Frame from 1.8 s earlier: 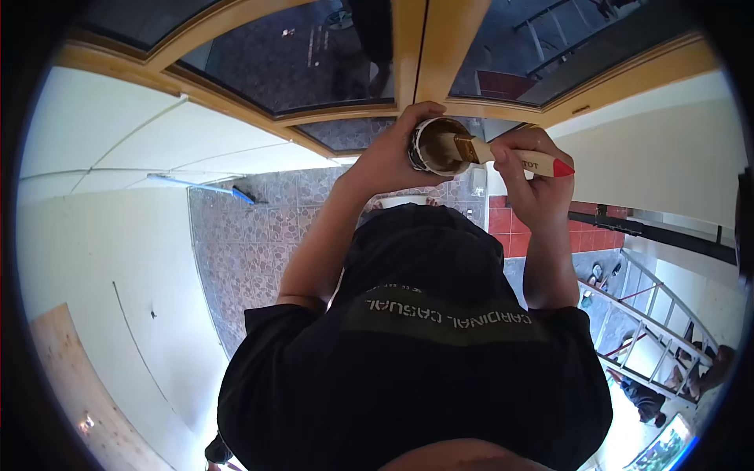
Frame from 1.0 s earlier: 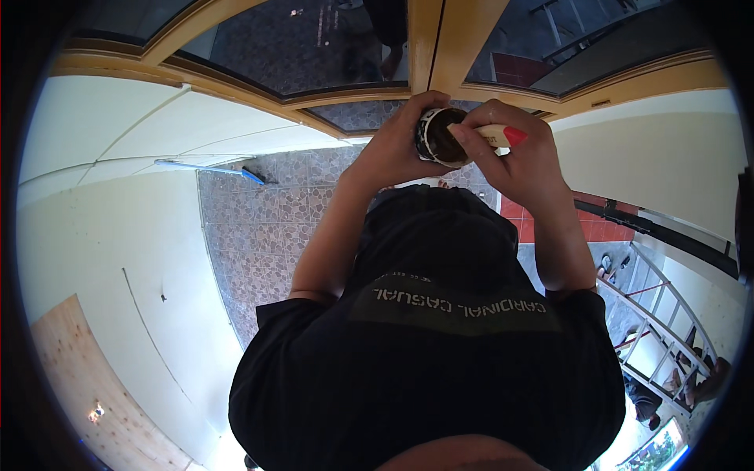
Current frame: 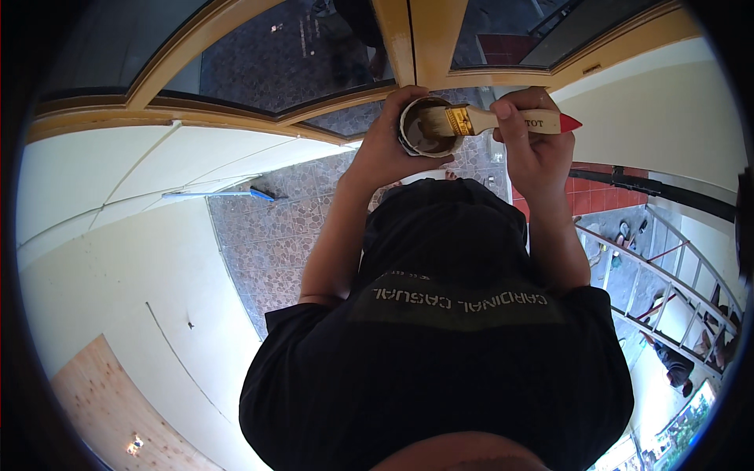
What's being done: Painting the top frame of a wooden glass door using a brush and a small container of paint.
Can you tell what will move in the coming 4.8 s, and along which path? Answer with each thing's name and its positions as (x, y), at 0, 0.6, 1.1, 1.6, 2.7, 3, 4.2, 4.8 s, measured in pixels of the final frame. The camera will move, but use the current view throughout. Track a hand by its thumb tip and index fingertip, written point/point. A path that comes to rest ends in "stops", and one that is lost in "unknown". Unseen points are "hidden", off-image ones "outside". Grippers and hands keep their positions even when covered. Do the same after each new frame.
wooden paintbrush with red tip: (497, 120) (527, 124) (494, 132) (481, 131) (467, 127) (468, 127) (491, 103) (491, 106)
small black and white paint cup: (429, 128) (440, 124) (436, 125) (420, 127) (410, 120) (414, 121) (440, 105) (441, 110)
left hand: (451, 163)/(425, 91) (458, 160)/(430, 81) (457, 162)/(424, 78) (448, 161)/(411, 80) (439, 153)/(400, 72) (441, 153)/(404, 72) (458, 139)/(437, 76) (459, 145)/(441, 79)
right hand: (493, 106)/(496, 110) (550, 113)/(538, 113) (490, 122)/(493, 122) (468, 122)/(474, 121) (448, 122)/(452, 118) (449, 122)/(454, 121) (514, 100)/(500, 98) (515, 103)/(504, 102)

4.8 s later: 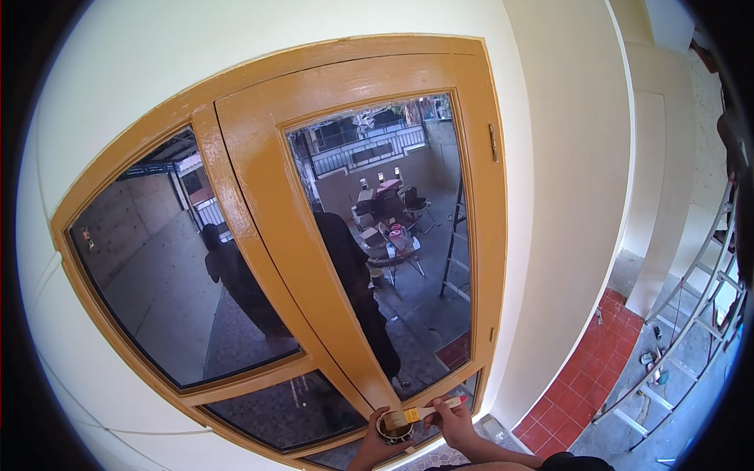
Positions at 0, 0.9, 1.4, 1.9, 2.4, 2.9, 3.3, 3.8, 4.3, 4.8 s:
wooden paintbrush with red tip: (425, 411) (419, 420) (425, 403) (438, 386) (450, 365) (461, 366) (460, 362) (491, 174) (477, 30) (466, 32)
small black and white paint cup: (395, 427) (393, 435) (398, 420) (411, 406) (428, 385) (439, 385) (437, 383) (429, 370) (403, 389) (398, 390)
left hand: (415, 443)/(389, 410) (415, 447)/(384, 415) (419, 436)/(390, 403) (430, 421)/(404, 390) (448, 401)/(421, 369) (458, 400)/(432, 369) (457, 396)/(428, 367) (452, 384)/(423, 352) (429, 400)/(395, 371) (423, 403)/(390, 372)
right hand: (439, 401)/(433, 404) (432, 406)/(425, 413) (439, 390)/(430, 398) (454, 372)/(444, 383) (468, 350)/(458, 358) (476, 354)/(468, 362) (474, 347)/(468, 356) (511, 167)/(502, 174) (475, 21)/(473, 29) (458, 28)/(463, 31)

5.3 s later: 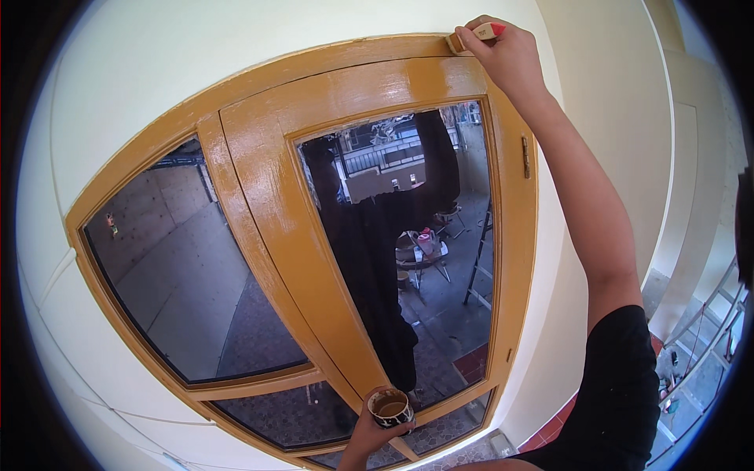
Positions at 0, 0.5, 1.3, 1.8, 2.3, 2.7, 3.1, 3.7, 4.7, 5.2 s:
wooden paintbrush with red tip: (476, 37) (487, 35) (502, 37) (454, 33) (490, 34) (472, 32) (460, 26) (453, 25) (480, 34) (487, 36)
small black and white paint cup: (390, 410) (388, 410) (385, 412) (383, 415) stops
left hand: (414, 425)/(386, 392) (412, 425)/(385, 391) (408, 427)/(380, 393) (405, 430)/(378, 397) (400, 433)/(374, 402) stops
right hand: (461, 33)/(472, 31) (473, 29)/(485, 34) (497, 29)/(500, 34) (442, 28)/(459, 33) (484, 26)/(488, 32) (455, 27)/(476, 36) (442, 20)/(462, 25) (448, 17)/(453, 24) (467, 27)/(482, 34) (476, 29)/(487, 36)

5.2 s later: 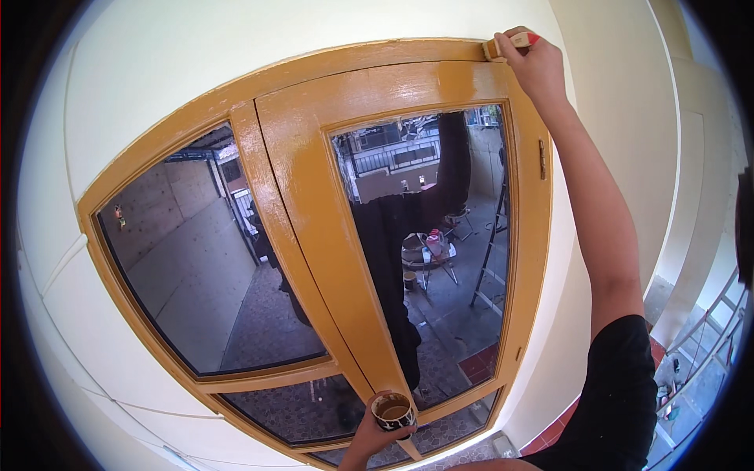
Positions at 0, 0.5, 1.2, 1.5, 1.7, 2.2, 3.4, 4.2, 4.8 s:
wooden paintbrush with red tip: (510, 44) (506, 42) (467, 30) (496, 37) (500, 31) (496, 37) (472, 30) (512, 40) (525, 38)
small black and white paint cup: (392, 412) (391, 412) (387, 396) (379, 396) (380, 395) (379, 386) (387, 384) stops
left hand: (415, 428)/(389, 396) (413, 428)/(387, 396) (408, 409)/(390, 384) (400, 409)/(382, 382) (402, 408)/(383, 382) (401, 399)/(382, 370) (409, 398)/(389, 367) stops
right hand: (501, 36)/(510, 44) (493, 36)/(505, 46) (464, 19)/(469, 38) (489, 31)/(494, 36) (491, 23)/(496, 33) (485, 29)/(492, 39) (465, 25)/(476, 39) (500, 34)/(516, 42) (510, 30)/(527, 42)

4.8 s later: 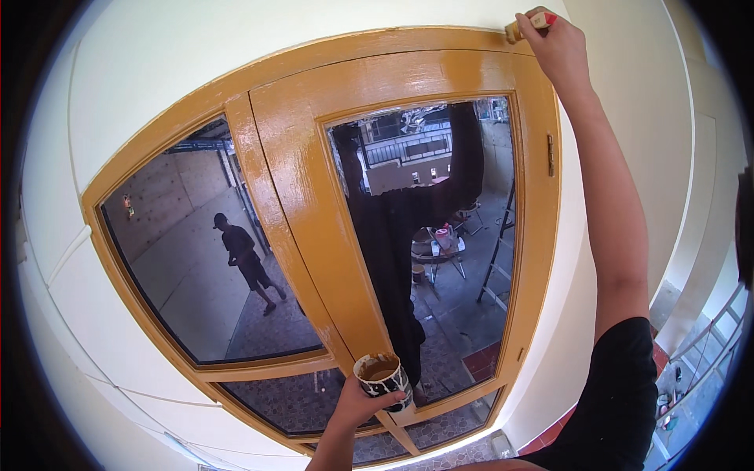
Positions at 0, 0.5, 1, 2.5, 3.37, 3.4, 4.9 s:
wooden paintbrush with red tip: (529, 26) (531, 31) (514, 30) (473, 18) (533, 31) (535, 31) (440, 20)
right hand: (513, 18)/(531, 31) (518, 21)/(530, 30) (499, 20)/(516, 31) (475, 5)/(477, 15) (527, 23)/(530, 27) (529, 24)/(532, 27) (425, 12)/(440, 23)

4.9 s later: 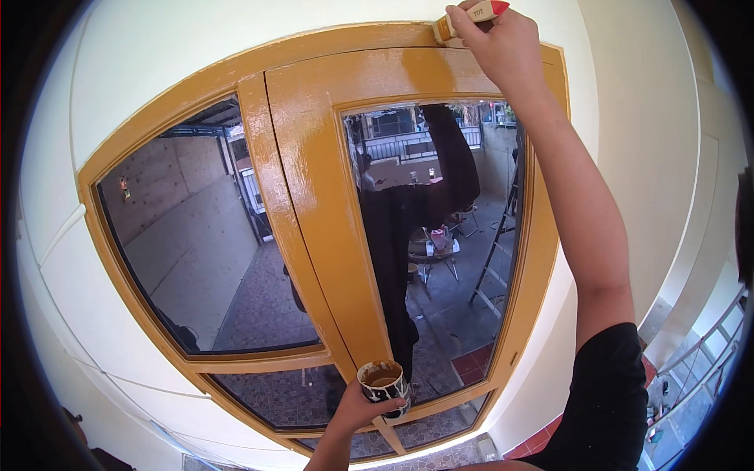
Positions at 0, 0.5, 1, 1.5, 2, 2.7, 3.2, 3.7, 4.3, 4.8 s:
wooden paintbrush with red tip: (469, 18) (517, 26) (569, 44) (563, 41) (546, 38) (460, 24) (467, 17) (462, 14) (528, 29) (447, 19)
small black and white paint cup: (384, 386) (380, 388) (390, 384) (399, 385) (393, 389) (381, 392) (370, 396) (372, 395) (377, 394) (370, 398)
left hand: (404, 402)/(388, 372) (400, 402)/(384, 374) (410, 399)/(395, 371) (420, 399)/(402, 372) (414, 404)/(397, 375) (401, 408)/(386, 378) (391, 412)/(373, 382) (393, 411)/(375, 380) (397, 409)/(379, 379) (391, 411)/(372, 381)
right hand: (455, 8)/(469, 21) (510, 16)/(511, 27) (565, 34)/(566, 40) (555, 31)/(561, 42) (538, 29)/(545, 36) (441, 17)/(460, 29) (462, 7)/(464, 18) (462, 2)/(462, 11) (516, 18)/(524, 24) (430, 11)/(453, 23)

